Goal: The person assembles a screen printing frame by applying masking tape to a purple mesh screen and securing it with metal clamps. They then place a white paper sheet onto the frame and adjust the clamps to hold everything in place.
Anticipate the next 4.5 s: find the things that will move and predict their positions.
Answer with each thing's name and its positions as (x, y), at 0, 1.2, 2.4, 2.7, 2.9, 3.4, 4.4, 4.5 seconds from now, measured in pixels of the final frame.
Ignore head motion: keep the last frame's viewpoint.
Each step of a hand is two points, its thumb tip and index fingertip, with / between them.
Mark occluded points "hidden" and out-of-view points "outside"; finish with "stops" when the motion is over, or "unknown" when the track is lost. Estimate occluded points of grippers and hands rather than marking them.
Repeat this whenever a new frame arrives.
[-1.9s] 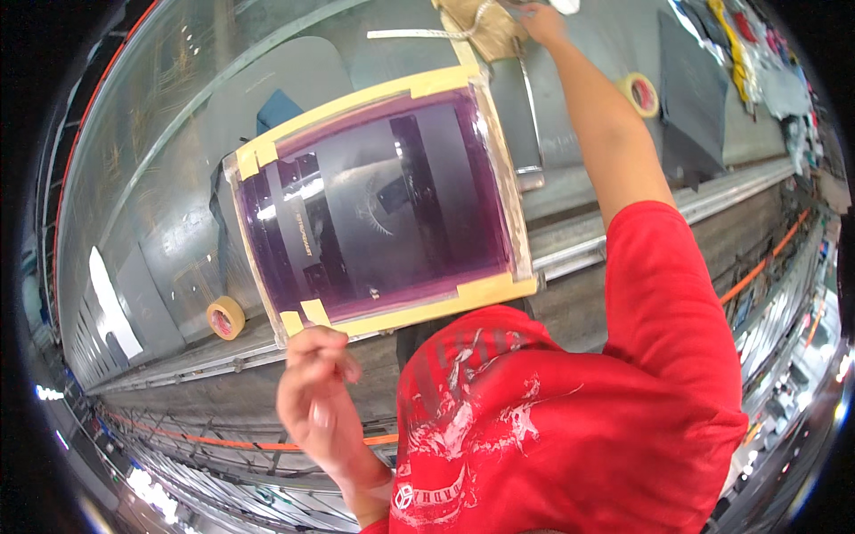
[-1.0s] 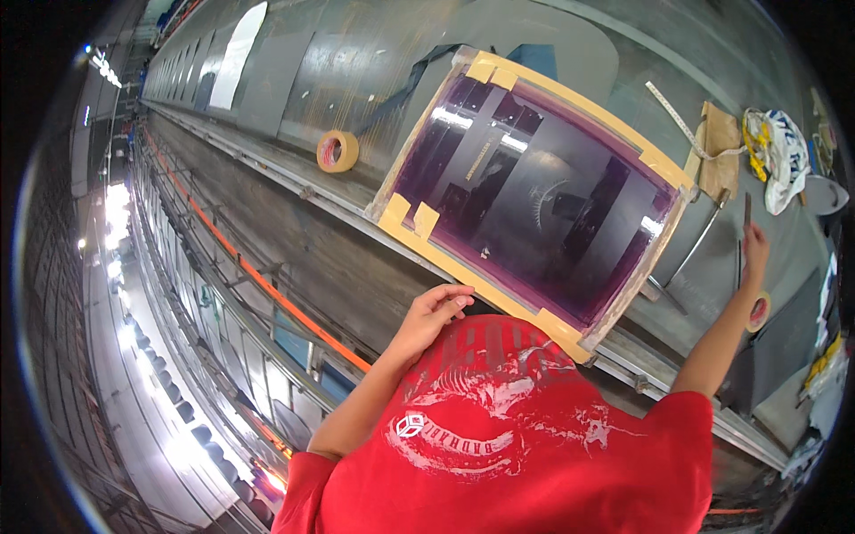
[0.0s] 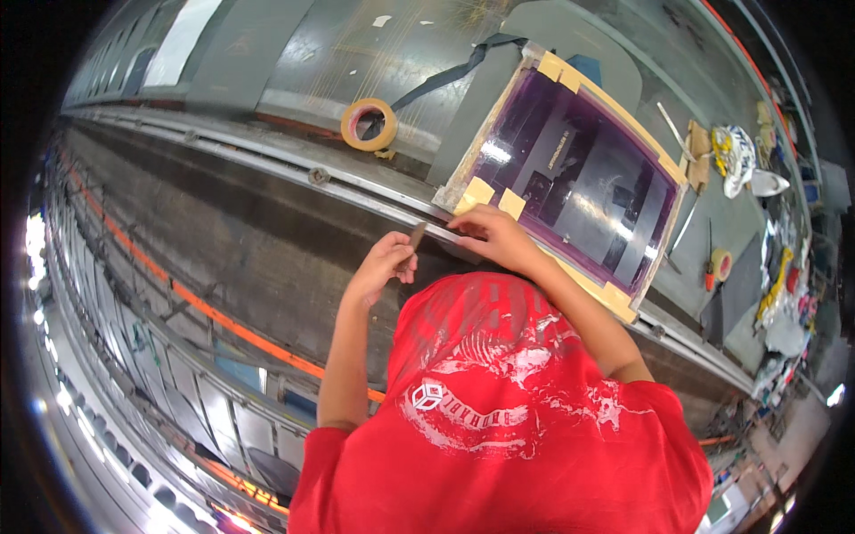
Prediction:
purple mesh screen printing frame with taped edges: (577, 180) (651, 204) (542, 144) (536, 146) (535, 151) (550, 153) stops
small flat metal blade: (417, 236) (354, 128) hidden hidden hidden (579, 259) (593, 286) (594, 286)
left hand: (413, 247)/(413, 245) (352, 132)/(352, 143) (439, 165)/(429, 171) (434, 151)/(417, 163) (429, 152)/(409, 165) (559, 270)/(561, 267) (578, 286)/(587, 281) (579, 286)/(588, 281)
right hand: (463, 241)/(457, 227) (663, 296)/(661, 272) (620, 248)/(616, 240) (618, 247)/(607, 241) (624, 283)/(618, 274) (590, 298)/(595, 291) (589, 297)/(594, 298) (588, 298)/(593, 298)

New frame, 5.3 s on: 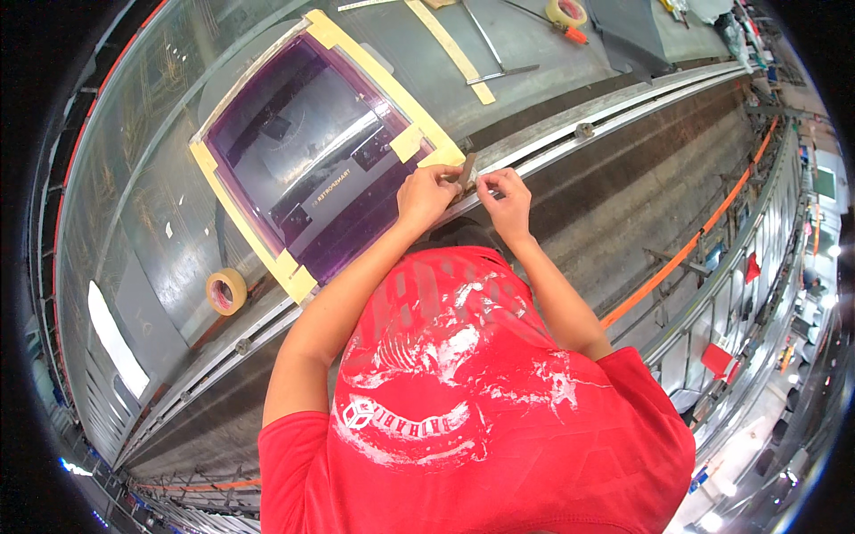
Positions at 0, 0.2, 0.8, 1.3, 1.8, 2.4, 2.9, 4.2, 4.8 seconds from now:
small flat metal blade: (466, 171) (466, 167) (467, 171) (485, 158) (474, 175) (468, 166) (470, 171) (325, 231) (329, 284)
left hand: (457, 189)/(457, 174) (456, 186)/(455, 171) (455, 182)/(460, 167) (473, 172)/(478, 165) (463, 184)/(469, 177) (456, 181)/(457, 170) (456, 184)/(458, 174) (319, 248)/(319, 237) (312, 292)/(316, 282)
right hand: (480, 185)/(483, 179) (482, 186)/(484, 180) (480, 174)/(488, 174) (492, 168)/(499, 167) (483, 177)/(486, 176) (492, 185)/(491, 185) (479, 186)/(481, 180) (509, 235)/(516, 226) (335, 303)/(345, 309)

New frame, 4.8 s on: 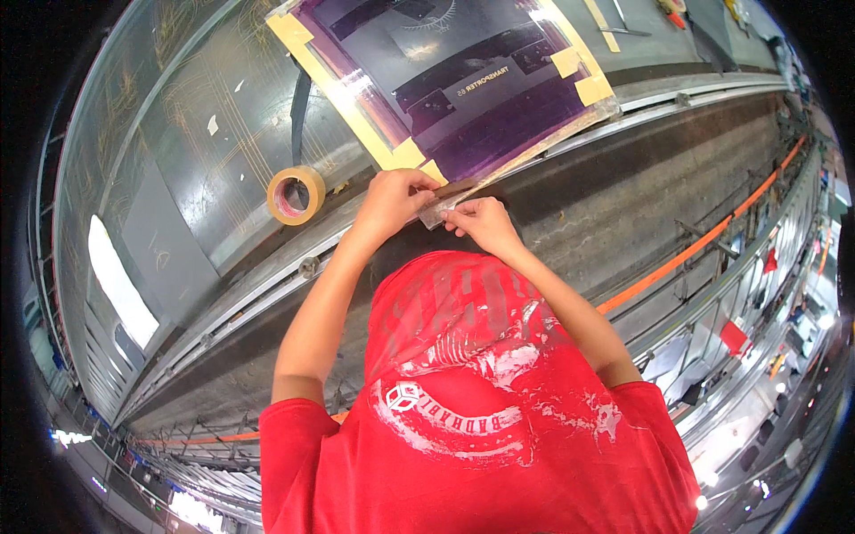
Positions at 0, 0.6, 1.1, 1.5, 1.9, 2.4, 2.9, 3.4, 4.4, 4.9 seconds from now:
small flat metal blade: (452, 190) (434, 170) (422, 157) hidden hidden hidden hidden hidden (442, 160) (441, 165)
left hand: (429, 197)/(433, 187) (427, 184)/(432, 182) (423, 165)/(424, 155) (425, 159)/(451, 139) (450, 187)/(474, 166) (451, 185)/(471, 163) (433, 168)/(451, 145) (420, 160)/(445, 139) (418, 178)/(437, 158) (418, 182)/(435, 161)
right hand: (447, 214)/(452, 224) (435, 204)/(436, 202) (435, 188)/(439, 183) (429, 166)/(439, 162) (434, 150)/(445, 152) (441, 158)/(449, 159) (441, 164)/(448, 165) (436, 168)/(442, 169) (436, 183)/(440, 181) (439, 184)/(442, 183)

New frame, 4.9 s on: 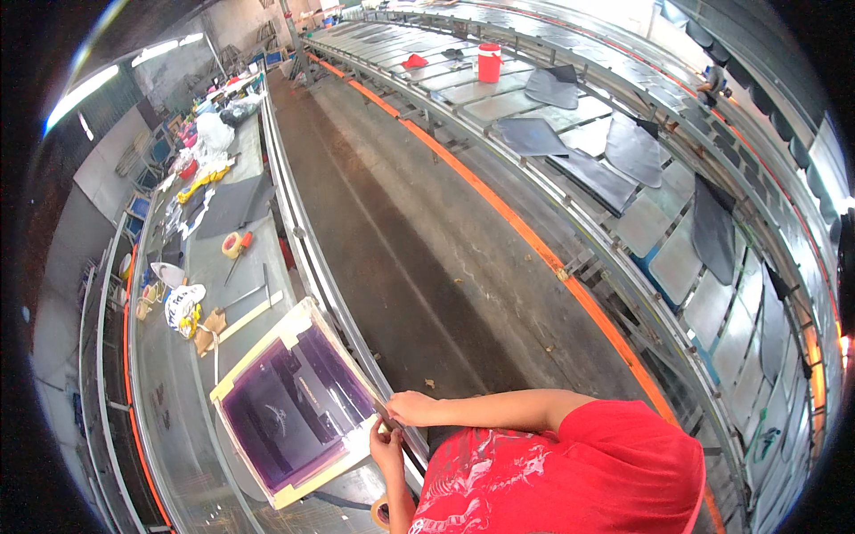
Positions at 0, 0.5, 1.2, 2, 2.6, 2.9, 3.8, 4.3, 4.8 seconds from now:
small flat metal blade: (383, 415) (383, 417) (391, 418) (373, 429) (395, 432) (393, 444) hidden hidden (451, 360)
left hand: (397, 431)/(381, 419) (394, 428)/(384, 422) (397, 429)/(389, 418) (382, 444)/(368, 435) (404, 448)/(399, 444) (407, 454)/(403, 453) (436, 449)/(433, 448) (452, 402)/(443, 406) (456, 362)/(450, 374)
right hand: (394, 417)/(395, 415) (394, 415)/(400, 414) (397, 413)/(402, 411) (426, 387)/(434, 381) (413, 416)/(400, 401) (410, 423)/(406, 410) (548, 380)/(549, 380) (532, 415)/(531, 420) (526, 348)/(525, 352)

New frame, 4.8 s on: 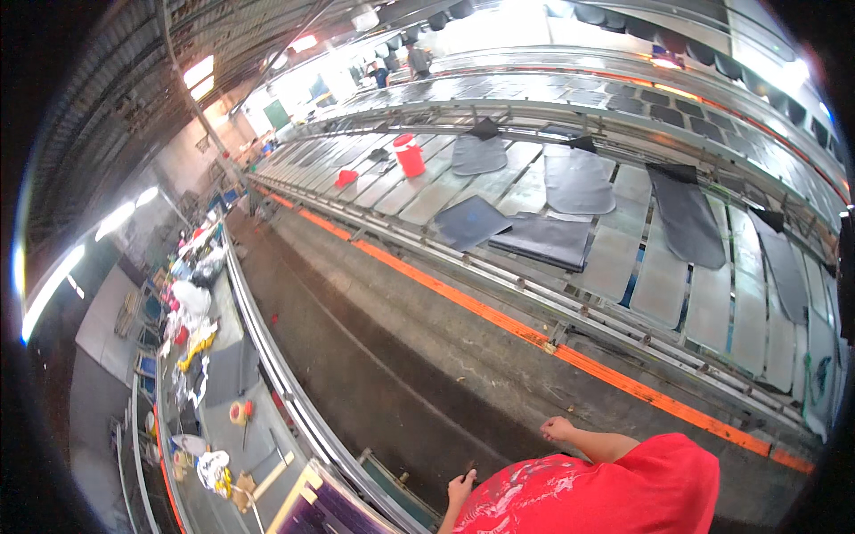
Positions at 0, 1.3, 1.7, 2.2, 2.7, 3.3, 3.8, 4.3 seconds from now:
small flat metal blade: (469, 470) (434, 430) (427, 411) (418, 386) (411, 365) (393, 399) (374, 435) hidden
left hand: (473, 471)/(473, 482) (442, 432)/(436, 443) (443, 438)/(442, 451) (416, 406)/(413, 418) (411, 358)/(412, 377) (421, 396)/(428, 411) (377, 440)/(385, 441) (389, 485)/(393, 488)
right hand: (540, 431)/(542, 434) (506, 379)/(510, 380) (476, 372)/(479, 371) (450, 342)/(452, 341) (415, 244)/(412, 238) (443, 351)/(445, 352) (394, 413)/(393, 414) (351, 460)/(357, 461)

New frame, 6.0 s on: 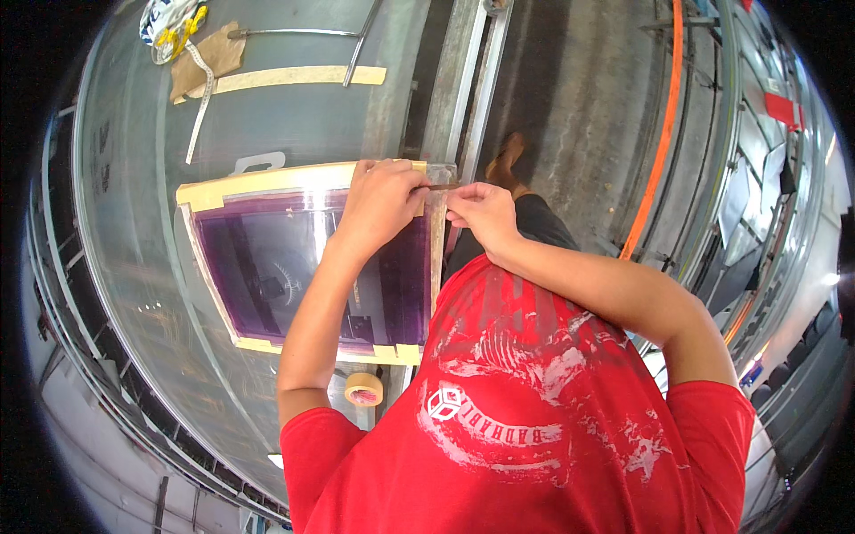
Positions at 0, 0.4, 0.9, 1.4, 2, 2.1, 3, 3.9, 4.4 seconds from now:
small flat metal blade: (438, 188) (443, 180) (443, 180) (440, 184) (439, 190) (441, 190) (424, 207) (425, 207) (439, 224)
left hand: (423, 191)/(420, 187) (422, 180)/(420, 179) (427, 183)/(424, 179) (429, 190)/(424, 185) (428, 196)/(422, 191) (433, 197)/(427, 193) (412, 213)/(410, 203) (412, 217)/(413, 204) (420, 230)/(421, 215)
right hand: (450, 198)/(452, 199) (452, 194)/(454, 196) (454, 193)/(454, 192) (456, 193)/(458, 190) (461, 188)/(460, 187) (461, 187)/(458, 186) (425, 175)/(426, 169) (418, 142)/(420, 138) (473, 150)/(479, 141)

